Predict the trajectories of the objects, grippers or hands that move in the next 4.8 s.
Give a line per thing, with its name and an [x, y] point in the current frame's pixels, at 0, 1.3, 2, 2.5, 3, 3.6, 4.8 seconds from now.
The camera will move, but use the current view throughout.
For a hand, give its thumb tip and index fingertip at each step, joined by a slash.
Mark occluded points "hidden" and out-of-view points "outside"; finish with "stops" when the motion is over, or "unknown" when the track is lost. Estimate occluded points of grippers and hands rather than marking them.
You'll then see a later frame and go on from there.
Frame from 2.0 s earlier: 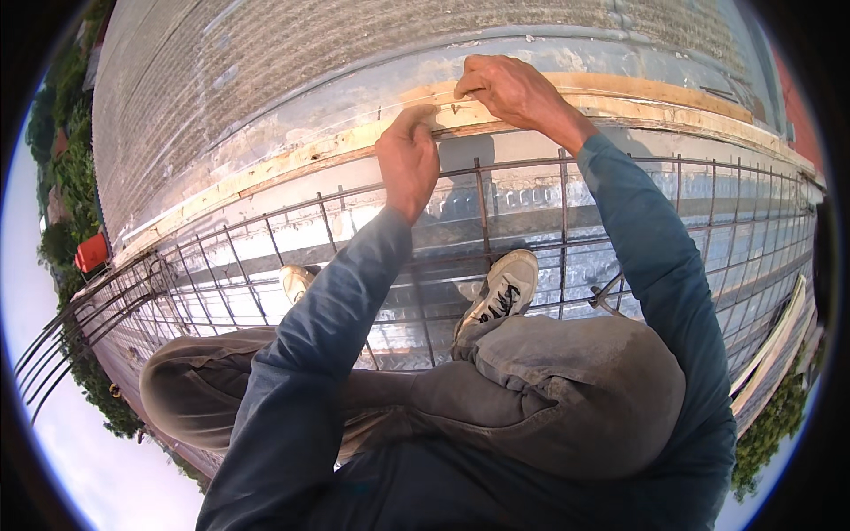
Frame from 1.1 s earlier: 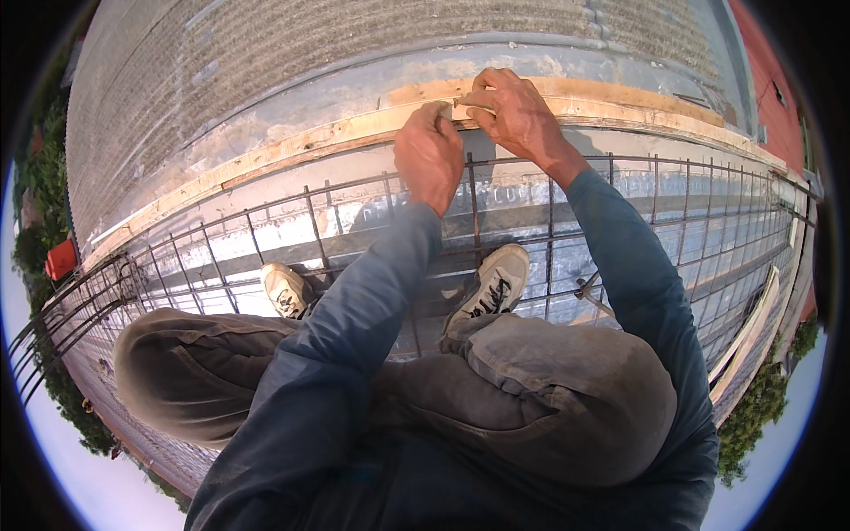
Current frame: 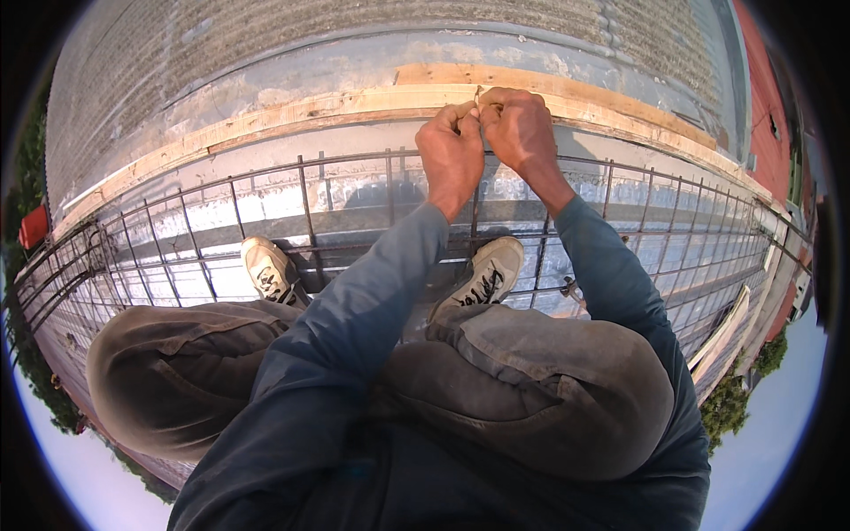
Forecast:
thin tie wire: [477, 105] [483, 107] [480, 101] [481, 99] [479, 94] [482, 86] [476, 106]
left hand: [471, 114]/[474, 110] [481, 115]/[490, 117] [448, 91]/[443, 84] [441, 88]/[440, 86] [445, 89]/[439, 81] [448, 78]/[439, 73] [465, 126]/[473, 126]
right hand: [484, 108]/[484, 108] [488, 103]/[484, 104] [479, 116]/[486, 114] [484, 112]/[480, 113] [490, 97]/[489, 100] [507, 86]/[511, 77] [489, 113]/[488, 119]

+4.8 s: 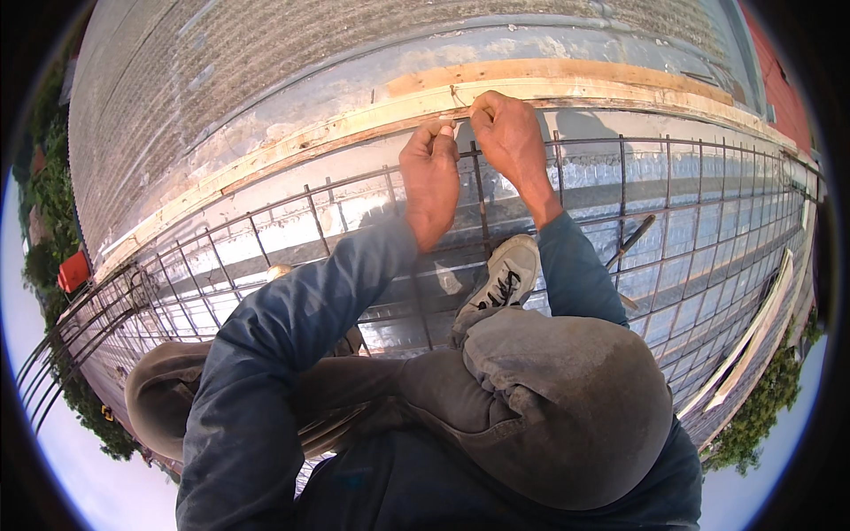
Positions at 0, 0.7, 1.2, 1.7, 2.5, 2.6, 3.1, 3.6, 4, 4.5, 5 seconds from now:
thin tie wire: [460, 108] [453, 112] [456, 111] [462, 109] [476, 115] [474, 115] [463, 115] [451, 118] [459, 113] [456, 122] [460, 126]
left hand: [451, 129]/[461, 128] [449, 126]/[464, 129] [451, 115]/[459, 119] [459, 107]/[462, 114] [464, 102]/[458, 111] [471, 99]/[455, 106] [463, 102]/[435, 105] [448, 105]/[450, 121] [455, 114]/[458, 120] [459, 97]/[446, 108] [461, 113]/[446, 118]
right hand: [474, 111]/[476, 117] [451, 116]/[459, 126] [460, 115]/[458, 124] [467, 114]/[466, 127] [451, 133]/[456, 136] [444, 143]/[449, 141] [455, 138]/[456, 141] [459, 133]/[463, 142] [475, 119]/[465, 125] [445, 146]/[443, 152] [466, 137]/[469, 142]

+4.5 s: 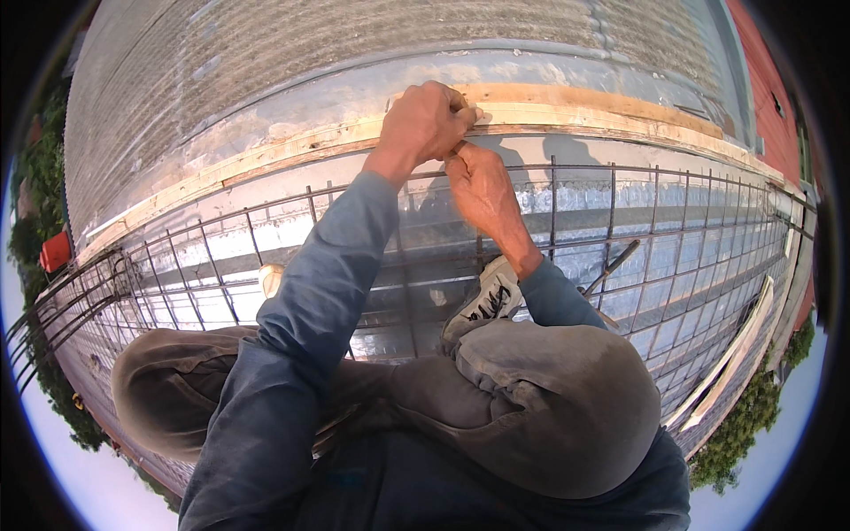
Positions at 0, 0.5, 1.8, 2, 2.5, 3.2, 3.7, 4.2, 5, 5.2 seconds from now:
metal pincers: [600, 280] [600, 280] [600, 280] [600, 280] [600, 280] [600, 280] [600, 280] [600, 280] [600, 306] [607, 300]
thin tie wire: [465, 138] [468, 142] [461, 144] [463, 148] [467, 156] [474, 167] [475, 172] stops
left hand: [470, 114]/[455, 124] [469, 130]/[453, 133] [462, 128]/[459, 141] [466, 129]/[465, 142] [461, 148]/[456, 154] [480, 170]/[467, 173] [476, 174]/[464, 173] [476, 175]/[467, 175] stops
right hand: [452, 159]/[449, 166] [474, 153]/[475, 158] [463, 175]/[457, 174] [463, 176]/[449, 174] [473, 175]/[462, 189] [472, 180]/[464, 201] [473, 189]/[466, 211] [475, 218]/[471, 235] [614, 306]/[613, 295] [611, 306]/[613, 304]

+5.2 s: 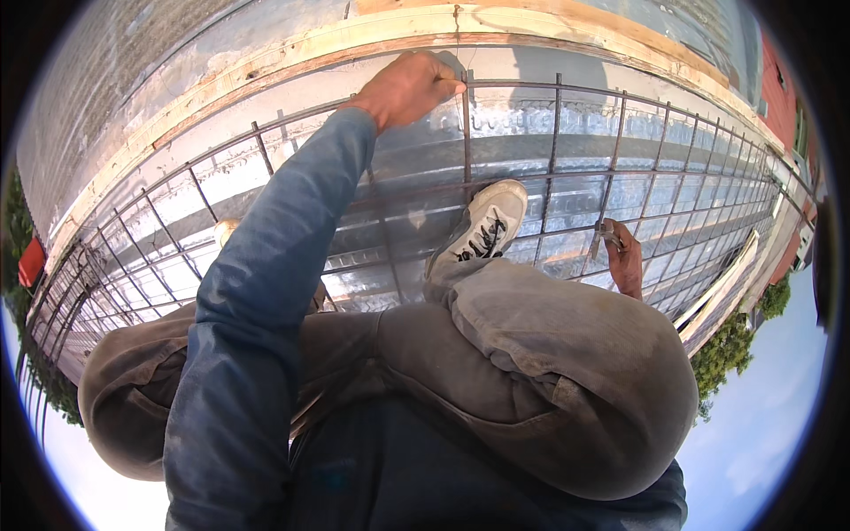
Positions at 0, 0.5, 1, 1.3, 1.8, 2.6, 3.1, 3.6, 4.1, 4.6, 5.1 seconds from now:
metal pincers: [606, 235] [555, 157] [551, 144] [516, 161] [499, 159] [497, 174] [504, 183] [523, 194] [530, 195] [530, 191] [539, 181]
left hand: [462, 90]/[451, 89] [464, 84]/[455, 83] [465, 84]/[454, 84] [468, 85]/[453, 84] [466, 82]/[455, 85] [464, 82]/[454, 83] [467, 85]/[453, 85] [498, 140]/[505, 128] [498, 147]/[485, 150] [499, 147]/[483, 152] [490, 136]/[486, 144]
right hand: [605, 236]/[607, 233] [553, 167]/[535, 146] [559, 144]/[540, 123] [533, 186]/[532, 174] [526, 185]/[520, 169] [494, 189]/[506, 186] [493, 206]/[515, 212] [503, 211]/[515, 214] [506, 198]/[507, 202] [506, 195]/[512, 205] [526, 183]/[535, 187]

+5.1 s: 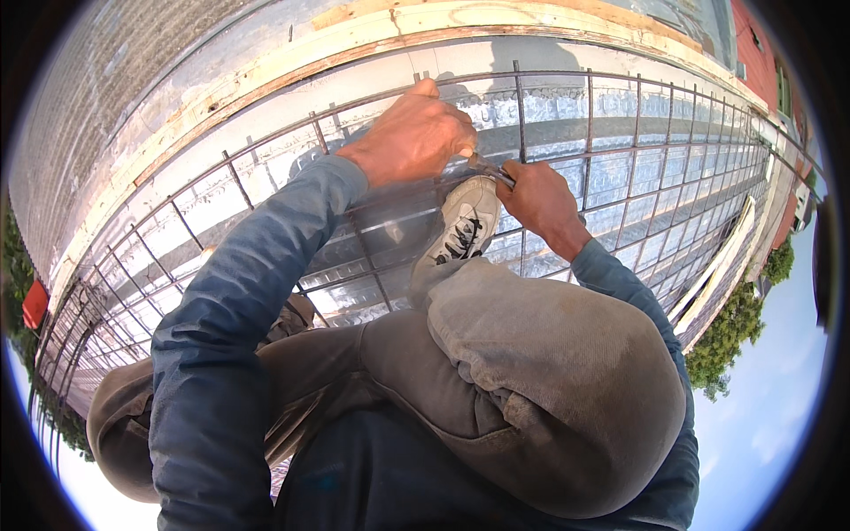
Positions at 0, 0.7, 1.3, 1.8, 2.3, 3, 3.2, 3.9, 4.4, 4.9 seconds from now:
metal pincers: [502, 177] [529, 168] stops
left hand: [453, 140]/[450, 149] [430, 150]/[446, 144] [419, 133]/[425, 114] [420, 80]/[411, 87] [418, 82]/[410, 89] [411, 94]/[403, 94] stops
right hand: [499, 183]/[510, 186] [424, 103]/[417, 91] [422, 94]/[410, 96] [413, 105]/[405, 116] [410, 111]/[402, 126] [435, 67]/[439, 71] [441, 13]/[442, 9] [433, 96]/[439, 86] [419, 111]/[423, 104] [420, 115]/[431, 107]

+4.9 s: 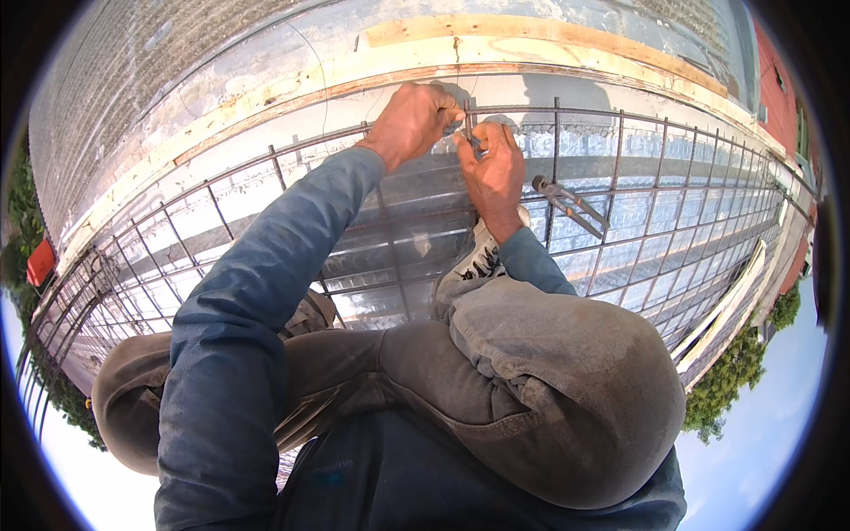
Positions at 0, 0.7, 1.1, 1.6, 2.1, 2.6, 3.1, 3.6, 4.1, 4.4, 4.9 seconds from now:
left hand: [460, 116]/[452, 115] [461, 117]/[454, 116] [456, 122]/[453, 118] [454, 121]/[451, 117] [454, 118]/[456, 98] [453, 117]/[449, 86] [451, 115]/[450, 94] [455, 119]/[451, 99] [441, 110]/[446, 105] [436, 111]/[443, 113] [434, 120]/[436, 116]
right hand: [464, 138]/[474, 131] [459, 138]/[460, 141] [458, 142]/[455, 132] [454, 171]/[456, 134] [452, 163]/[456, 145] [476, 100]/[469, 88] [465, 104]/[459, 98] [471, 111]/[469, 111] [453, 135]/[455, 136] [457, 134]/[456, 132] [444, 147]/[442, 131]

